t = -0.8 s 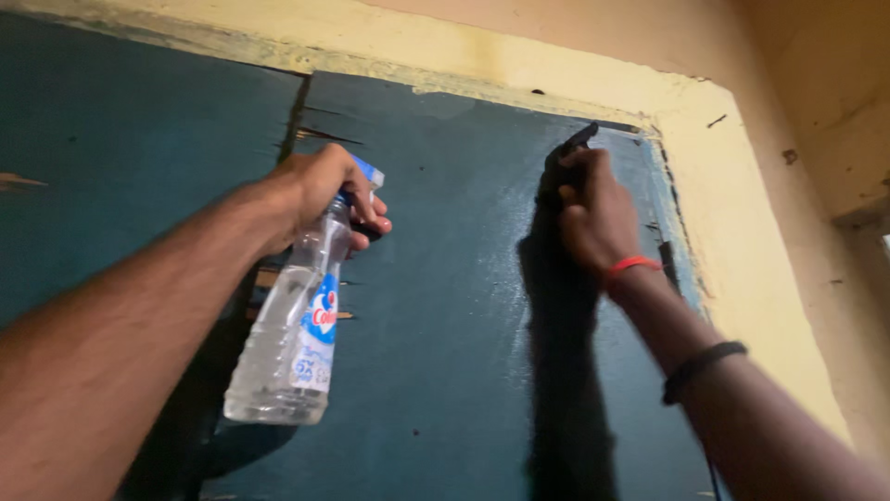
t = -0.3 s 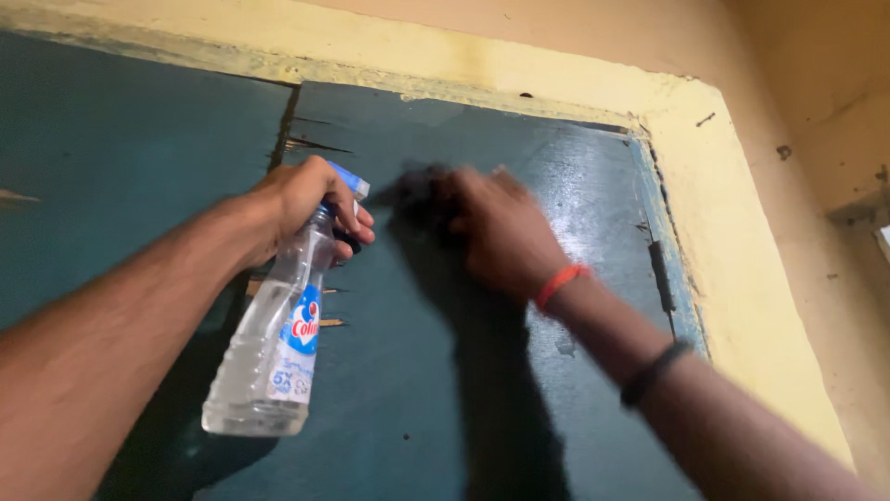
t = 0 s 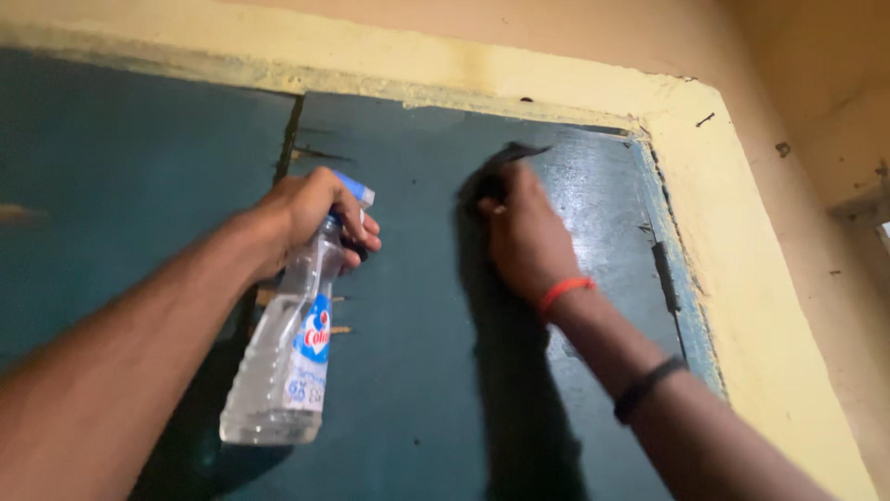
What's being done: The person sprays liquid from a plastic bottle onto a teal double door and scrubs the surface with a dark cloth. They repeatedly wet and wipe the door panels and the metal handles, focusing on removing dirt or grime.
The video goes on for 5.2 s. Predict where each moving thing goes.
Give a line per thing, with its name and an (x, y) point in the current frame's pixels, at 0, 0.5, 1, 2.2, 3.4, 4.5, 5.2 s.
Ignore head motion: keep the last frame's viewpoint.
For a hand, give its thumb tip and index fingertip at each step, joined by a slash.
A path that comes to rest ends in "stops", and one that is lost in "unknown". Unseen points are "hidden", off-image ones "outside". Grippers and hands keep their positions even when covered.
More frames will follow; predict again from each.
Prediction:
clear plastic spray bottle with blue nozzle: (293, 328) (290, 332) (317, 382) hidden hidden hidden hidden
dark cleaning cloth: (498, 173) (602, 219) (497, 477) outside outside hidden hidden
left hand: (357, 226)/(370, 230) (351, 230)/(364, 233) (376, 258)/(381, 279) outside outside unknown
right hand: (493, 203)/(500, 178) (591, 250)/(595, 219) (543, 477)/(492, 473) outside outside unknown

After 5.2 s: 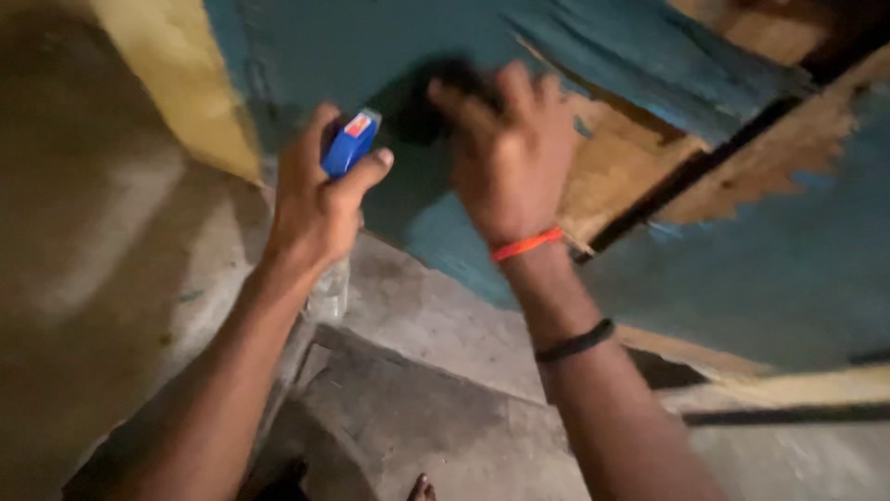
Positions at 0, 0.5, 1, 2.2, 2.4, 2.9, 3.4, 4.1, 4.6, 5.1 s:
clear plastic spray bottle with blue nozzle: (335, 230) (269, 170) (294, 152) outside outside hidden hidden hidden hidden hidden
dark cleaning cloth: (448, 95) (380, 47) (399, 135) (370, 62) outside hidden hidden hidden hidden hidden
left hand: (380, 147)/(356, 146) (326, 88)/(322, 94) (348, 60)/(346, 67) outside outside unknown
right hand: (458, 123)/(431, 87) (398, 70)/(371, 30) (419, 136)/(394, 121) (390, 87)/(363, 49) outside unknown

